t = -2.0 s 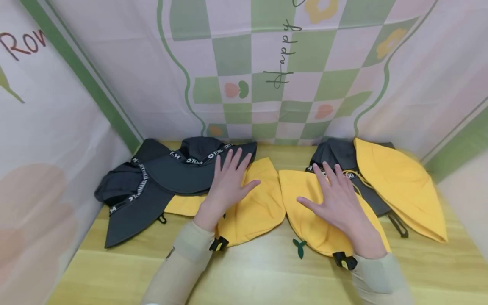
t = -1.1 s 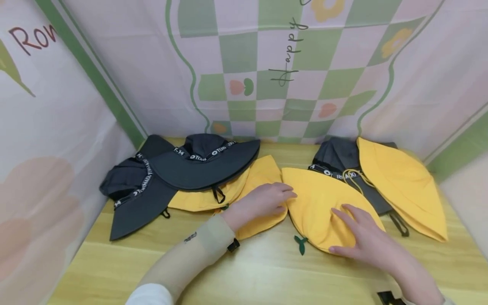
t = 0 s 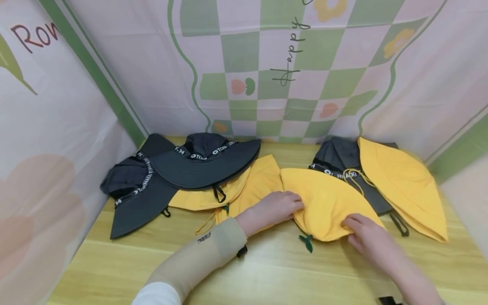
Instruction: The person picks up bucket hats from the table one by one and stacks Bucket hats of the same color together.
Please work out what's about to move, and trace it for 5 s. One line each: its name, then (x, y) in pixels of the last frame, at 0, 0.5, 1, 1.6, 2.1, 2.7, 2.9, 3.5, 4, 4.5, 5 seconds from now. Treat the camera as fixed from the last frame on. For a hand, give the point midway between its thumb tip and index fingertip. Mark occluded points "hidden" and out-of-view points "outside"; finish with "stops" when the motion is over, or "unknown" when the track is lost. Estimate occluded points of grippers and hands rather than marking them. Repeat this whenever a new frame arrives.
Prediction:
yellow bucket hat with green sprout: (328, 204) (326, 186) (321, 178) (304, 171) (307, 182) (307, 186) (306, 186) (305, 182) (306, 180) (299, 184) (306, 198)
yellow bucket hat with green sprout: (258, 185) (258, 185) (258, 185) (258, 185) (258, 185) (255, 191) (254, 191) (258, 181) (239, 171) (232, 161) (266, 167)
left hand: (309, 210) (309, 199) (294, 184) (277, 169) (276, 174) (276, 221) (275, 220) (266, 184) (239, 153) (221, 141) (244, 148)
right hand: (355, 229) (381, 190) (371, 165) (356, 168) (359, 174) (352, 176) (341, 181) (332, 189) (332, 188) (329, 187) (329, 161)

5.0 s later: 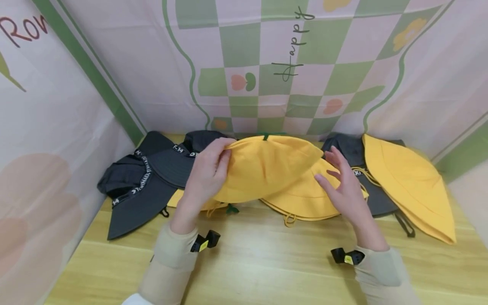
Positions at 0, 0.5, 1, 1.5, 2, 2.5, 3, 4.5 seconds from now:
yellow bucket hat with green sprout: (311, 197) (311, 197) (311, 197) (311, 197) (301, 215) (296, 223) stops
yellow bucket hat with green sprout: (267, 168) (288, 174) (304, 166) (308, 176) (305, 182) (299, 187) stops
left hand: (244, 147) (260, 151) (267, 158) (275, 166) (278, 177) (273, 185) (271, 188) unknown
right hand: (333, 161) (340, 169) (362, 166) (360, 171) (347, 181) (342, 180) (338, 181) (444, 178)

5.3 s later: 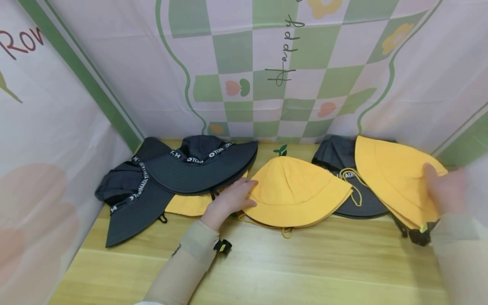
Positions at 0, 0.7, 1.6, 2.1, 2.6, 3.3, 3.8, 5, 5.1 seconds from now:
yellow bucket hat with green sprout: (398, 177) (398, 158) (347, 164) (311, 177) (290, 188) (285, 190) (284, 190) (290, 192) (290, 192)
right hand: (455, 169) (452, 128) (378, 132) (333, 145) (303, 152) (294, 159) (310, 175) unknown

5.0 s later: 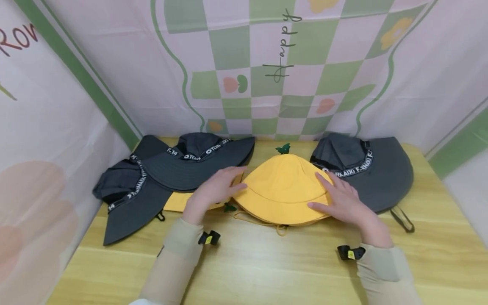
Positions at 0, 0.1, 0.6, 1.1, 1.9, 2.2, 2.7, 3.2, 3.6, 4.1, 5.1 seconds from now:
yellow bucket hat with green sprout: (284, 189) (284, 189) (284, 189) (284, 189) (284, 189) (284, 189) (284, 189) (284, 189) (284, 189) (284, 189) (287, 224)
yellow bucket hat with green sprout: (180, 202) (180, 202) (180, 202) (208, 195) (205, 174) (207, 169) (228, 171) (268, 182) (285, 187) (289, 188) (283, 190)
left hand: (258, 177) (249, 174) (231, 201) (218, 201) (189, 159) (189, 152) (217, 142) (259, 153) (278, 160) (286, 154) (267, 175)

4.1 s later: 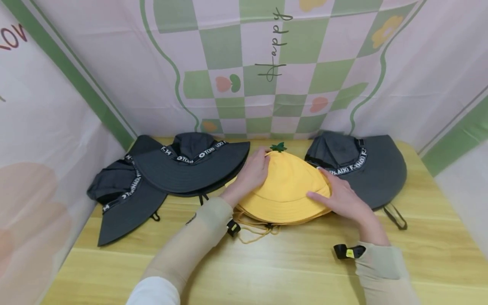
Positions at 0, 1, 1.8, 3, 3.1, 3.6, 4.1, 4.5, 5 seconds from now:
yellow bucket hat with green sprout: hidden (280, 227) (263, 236) (268, 236) (268, 236) (269, 235) (272, 233) (284, 231) (282, 230)
yellow bucket hat with green sprout: hidden (280, 225) (263, 234) (268, 233) (268, 233) (269, 233) (272, 231) (284, 228) (281, 228)
yellow bucket hat with green sprout: (297, 221) (280, 224) (263, 231) (268, 231) (268, 231) (269, 230) (273, 228) (284, 226) (281, 225)
yellow bucket hat with green sprout: (283, 187) (277, 189) (260, 196) (263, 197) (263, 197) (264, 196) (269, 194) (282, 192) (308, 179)
dark gray bucket hat with lettered band: (357, 166) (357, 166) (357, 166) (362, 165) (365, 165) (369, 159) (371, 161) (359, 166) (316, 176)
left hand: (280, 153) (261, 175) (246, 180) (246, 180) (247, 180) (250, 178) (252, 191) (266, 191) (268, 169)
right hand: (324, 179) (322, 180) (306, 191) (325, 165) (332, 161) (359, 131) (362, 119) (338, 134) (285, 158)

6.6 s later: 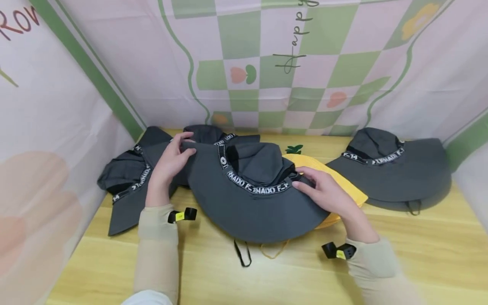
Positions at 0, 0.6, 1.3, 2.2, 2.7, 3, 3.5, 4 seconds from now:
dark gray bucket hat with lettered band: (253, 188) (251, 195) (251, 193) (253, 191) (257, 209) (268, 223) (261, 235) (261, 235)
dark gray bucket hat with lettered band: (204, 136) (206, 146) (200, 147) (189, 112) (214, 144) (236, 174) (250, 187) (243, 194)
left hand: (205, 141) (194, 144) (181, 139) (149, 111) (170, 127) (201, 146) (227, 159) (224, 165)
right hand: (303, 177) (294, 181) (299, 182) (305, 176) (306, 176) (311, 175) (311, 164) (300, 176)

